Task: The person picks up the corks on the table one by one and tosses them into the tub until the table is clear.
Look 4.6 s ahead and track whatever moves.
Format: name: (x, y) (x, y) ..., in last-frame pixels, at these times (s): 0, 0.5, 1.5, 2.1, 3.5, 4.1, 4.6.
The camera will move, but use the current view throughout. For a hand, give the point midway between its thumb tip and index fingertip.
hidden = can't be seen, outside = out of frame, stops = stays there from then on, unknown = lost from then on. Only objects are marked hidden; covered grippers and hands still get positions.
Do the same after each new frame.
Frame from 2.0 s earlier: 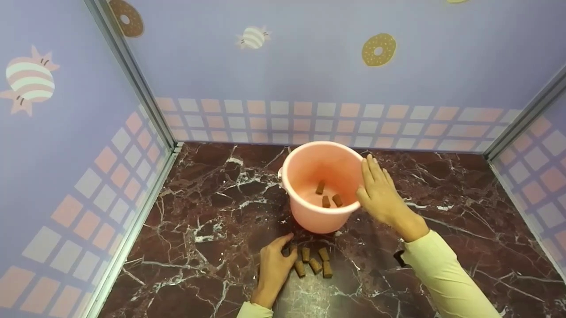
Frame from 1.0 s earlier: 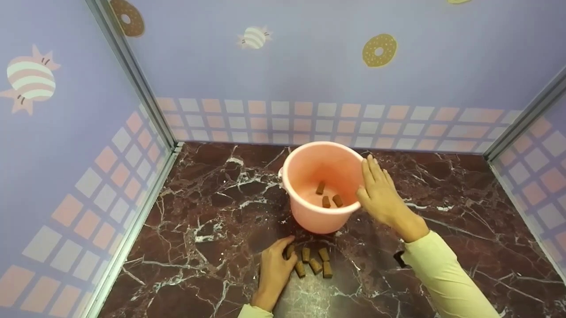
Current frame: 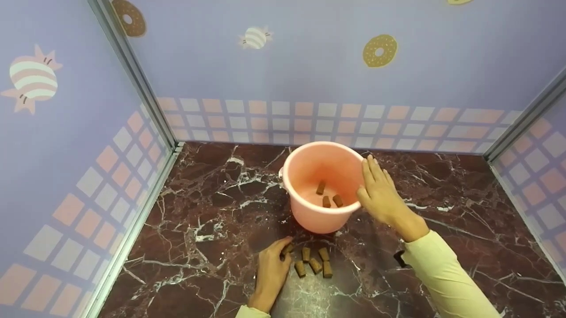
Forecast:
brown cork: (287, 249) (286, 247) (279, 229) (275, 217) (290, 193) (297, 188) (299, 187)
left hand: (286, 241) (284, 239) (277, 222) (272, 210) (289, 186) (295, 181) (297, 180)

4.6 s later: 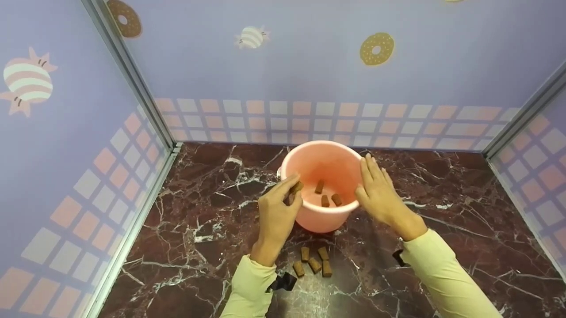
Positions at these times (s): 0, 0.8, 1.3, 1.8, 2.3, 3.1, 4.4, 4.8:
left hand: (295, 180) (296, 180) (296, 181) (292, 185) (289, 191) (285, 205) (296, 228) (298, 232)

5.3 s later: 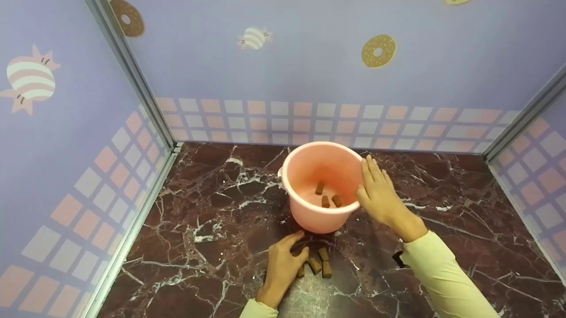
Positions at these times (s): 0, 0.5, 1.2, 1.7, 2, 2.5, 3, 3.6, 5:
brown cork: (307, 256) (307, 256) (307, 256) (307, 256) (304, 252) (302, 251) (300, 250) (298, 249) (296, 240)

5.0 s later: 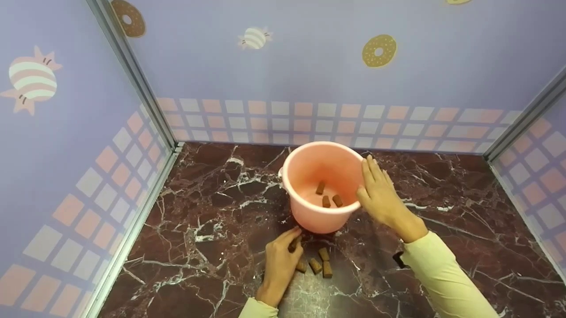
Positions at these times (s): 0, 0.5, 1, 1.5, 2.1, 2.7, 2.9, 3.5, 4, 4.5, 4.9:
brown cork: (296, 240) (291, 228) (289, 220) (292, 204) (298, 191) (298, 193) (318, 197) stops
left hand: (296, 232) (290, 218) (288, 211) (293, 196) (298, 183) (302, 179) (303, 180) (308, 199) (306, 216) (302, 230) (299, 241)

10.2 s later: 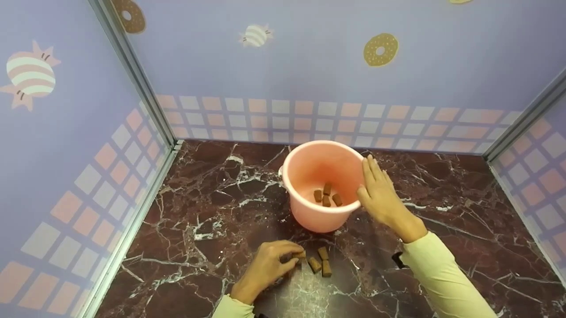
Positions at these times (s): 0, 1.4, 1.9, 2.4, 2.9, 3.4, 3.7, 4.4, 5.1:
brown cork: (299, 254) (295, 240) (296, 233) (297, 225) (300, 215) (302, 202) (303, 198) (304, 192) (306, 190)
left hand: (298, 251) (295, 237) (295, 230) (298, 223) (300, 214) (300, 200) (302, 197) (305, 189) (306, 187)

